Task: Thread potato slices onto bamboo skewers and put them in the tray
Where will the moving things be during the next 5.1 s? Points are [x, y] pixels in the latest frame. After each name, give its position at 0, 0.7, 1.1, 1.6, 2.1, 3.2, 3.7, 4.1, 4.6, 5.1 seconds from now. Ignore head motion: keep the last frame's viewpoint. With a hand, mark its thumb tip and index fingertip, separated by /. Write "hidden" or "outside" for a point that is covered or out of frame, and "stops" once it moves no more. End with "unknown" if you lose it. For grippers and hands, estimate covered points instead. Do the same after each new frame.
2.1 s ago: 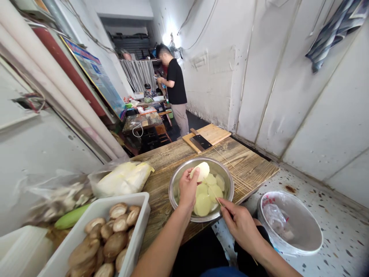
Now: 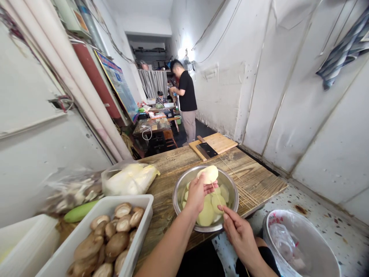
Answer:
bamboo skewer: [221, 206] [226, 210] [224, 214] [225, 202] [223, 210] [222, 205] [221, 195] [214, 194] [231, 193] [235, 202]
large oval potato slice: [209, 175] [210, 174] [210, 180] [221, 187] [209, 183] [216, 193] [217, 186] [212, 187] [229, 183] [232, 193]
left hand: [205, 173]/[211, 176] [206, 172]/[209, 173] [208, 173]/[209, 175] [218, 181]/[220, 183] [209, 181]/[211, 176] [215, 181]/[222, 179] [227, 194]/[229, 182] [221, 184]/[225, 181] [211, 216]/[213, 206] [205, 201]/[202, 199]
right hand: [223, 215]/[217, 209] [228, 216]/[221, 218] [227, 222]/[221, 225] [226, 207]/[220, 207] [226, 217]/[220, 218] [224, 212]/[220, 218] [223, 202]/[220, 210] [218, 205]/[210, 205] [234, 201]/[229, 198] [237, 207]/[232, 207]

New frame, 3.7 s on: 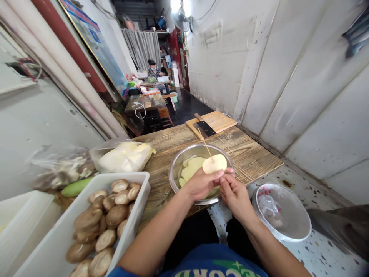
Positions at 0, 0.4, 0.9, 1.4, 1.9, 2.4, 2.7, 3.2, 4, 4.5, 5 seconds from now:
bamboo skewer: [218, 172] [211, 172] [229, 171] [231, 179] [226, 196] [222, 196] [222, 194] [222, 196] [218, 194] stops
large oval potato slice: [214, 164] [209, 165] [227, 161] [230, 170] [221, 189] [217, 188] [217, 188] [217, 189] [213, 186] stops
left hand: [225, 172]/[227, 160] [219, 162]/[223, 159] [207, 191]/[209, 182] [201, 178]/[199, 176] [193, 152]/[190, 154] [193, 153]/[190, 155] [193, 153]/[190, 155] [192, 153]/[189, 155] [195, 153]/[191, 153] [190, 153]/[191, 151] [192, 150]/[193, 151]
right hand: [220, 179]/[216, 186] [214, 182]/[206, 182] [231, 178]/[226, 176] [234, 184]/[229, 183] [229, 202]/[224, 205] [226, 201]/[219, 204] [226, 200]/[220, 208] [226, 201]/[221, 209] [222, 200]/[214, 200] [221, 207]/[214, 199] [221, 206]/[213, 199]

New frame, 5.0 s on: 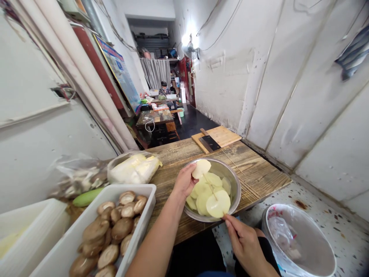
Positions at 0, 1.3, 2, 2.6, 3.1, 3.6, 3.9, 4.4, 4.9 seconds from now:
bamboo skewer: [223, 212] [222, 214] [223, 210] [223, 212] [226, 208] [226, 208] [224, 209] [224, 201] [224, 198]
large oval potato slice: [219, 204] [218, 206] [219, 202] [218, 202] [221, 198] [220, 199] [219, 199] [220, 191] [220, 189]
oval potato slice: [201, 168] [202, 169] [204, 168] [204, 170] [209, 172] [206, 175] [207, 176] [213, 173] [214, 173]
left hand: [199, 164]/[199, 165] [200, 166]/[198, 170] [201, 163]/[202, 162] [205, 166]/[206, 163] [201, 178]/[203, 153] [196, 183]/[206, 159] [204, 170]/[208, 162] [216, 178]/[213, 164] [215, 174]/[221, 172]
right hand: [227, 224]/[219, 216] [228, 226]/[219, 218] [227, 222]/[220, 214] [227, 221]/[220, 213] [231, 217]/[220, 216] [230, 217]/[220, 214] [229, 217]/[219, 212] [227, 210]/[219, 204] [226, 205]/[219, 203]

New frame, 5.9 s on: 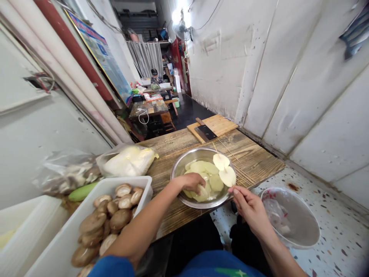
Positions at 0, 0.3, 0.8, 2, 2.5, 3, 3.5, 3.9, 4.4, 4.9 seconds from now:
bamboo skewer: [231, 183] [235, 181] [235, 179] [224, 195] [225, 195] [224, 196] [222, 196] [222, 193] [221, 195] [216, 192]
large oval potato slice: [228, 176] [233, 174] [232, 172] [219, 189] [220, 189] [219, 190] [218, 189] [217, 186] [217, 188] [211, 190]
oval potato slice: [221, 162] [227, 159] [226, 157] [210, 176] [210, 176] [210, 176] [210, 175] [209, 173] [208, 175] [204, 175]
left hand: [199, 194]/[203, 190] [200, 185]/[194, 185] [212, 171]/[214, 170] [199, 154]/[197, 158] [198, 154]/[196, 158] [197, 155]/[197, 159] [199, 157]/[199, 161] [200, 155]/[200, 159] [199, 155]/[197, 159] [198, 151]/[200, 154]
right hand: [233, 190]/[227, 190] [237, 188]/[232, 188] [237, 186]/[232, 185] [228, 202]/[221, 203] [228, 202]/[220, 203] [228, 202]/[223, 211] [226, 201]/[221, 208] [226, 201]/[217, 198] [226, 204]/[219, 198] [213, 173]/[212, 165]

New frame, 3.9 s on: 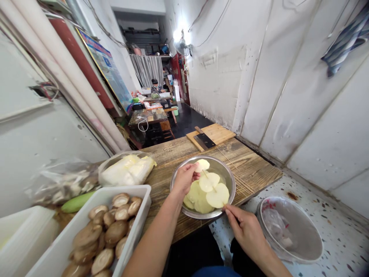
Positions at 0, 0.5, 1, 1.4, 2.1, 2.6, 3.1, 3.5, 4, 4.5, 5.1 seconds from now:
bamboo skewer: [223, 202] [222, 205] [216, 202] [215, 198] [217, 199] [217, 199] [218, 199] [218, 200] [218, 201] [217, 203] [218, 204]
large oval potato slice: [218, 195] [217, 198] [212, 199] [214, 202] [217, 203] [215, 204] stops
oval potato slice: [209, 182] [208, 184] [205, 183] [204, 187] [207, 188] [204, 189] stops
left hand: [200, 163]/[200, 168] [199, 164]/[197, 168] [199, 160]/[200, 163] [198, 162]/[199, 165] [194, 158]/[195, 158] [191, 158]/[193, 159] [194, 161]/[195, 162] [196, 163]/[197, 162] [200, 165]/[202, 167] [198, 167]/[200, 169] [201, 168]/[202, 170]
right hand: [226, 210]/[218, 207] [226, 214]/[220, 208] [214, 181]/[213, 174] [204, 174]/[201, 177] [207, 174]/[205, 182] [204, 175]/[202, 184] [205, 175]/[202, 183] [206, 175]/[204, 184] [207, 176]/[205, 184] [206, 175]/[202, 180] [207, 177]/[204, 182]

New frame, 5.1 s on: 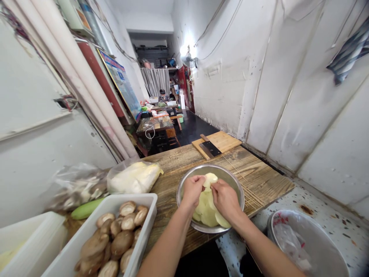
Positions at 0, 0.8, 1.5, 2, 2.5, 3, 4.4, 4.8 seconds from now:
bamboo skewer: [227, 217] [227, 218] [224, 208] [239, 202] [244, 193] [244, 206] [236, 215] [236, 215]
large oval potato slice: [222, 219] [220, 216] [219, 205] [237, 194] [244, 187] [240, 199] [232, 210] [232, 210]
oval potato slice: [212, 202] [210, 198] [214, 194] [226, 182] [235, 173] [232, 185] [222, 195] [223, 196]
small potato slice: [210, 179] [210, 177] [200, 171] [201, 181] hidden hidden hidden hidden
left hand: [207, 177]/[208, 179] [207, 174]/[205, 174] [199, 171]/[197, 171] [199, 180]/[201, 178] unknown
right hand: [214, 187]/[211, 192] [212, 182]/[208, 189] [225, 207]/[223, 200] [241, 203]/[241, 213] [247, 197]/[241, 191] [244, 206]/[249, 220] [237, 213]/[242, 229] [238, 215]/[242, 230]

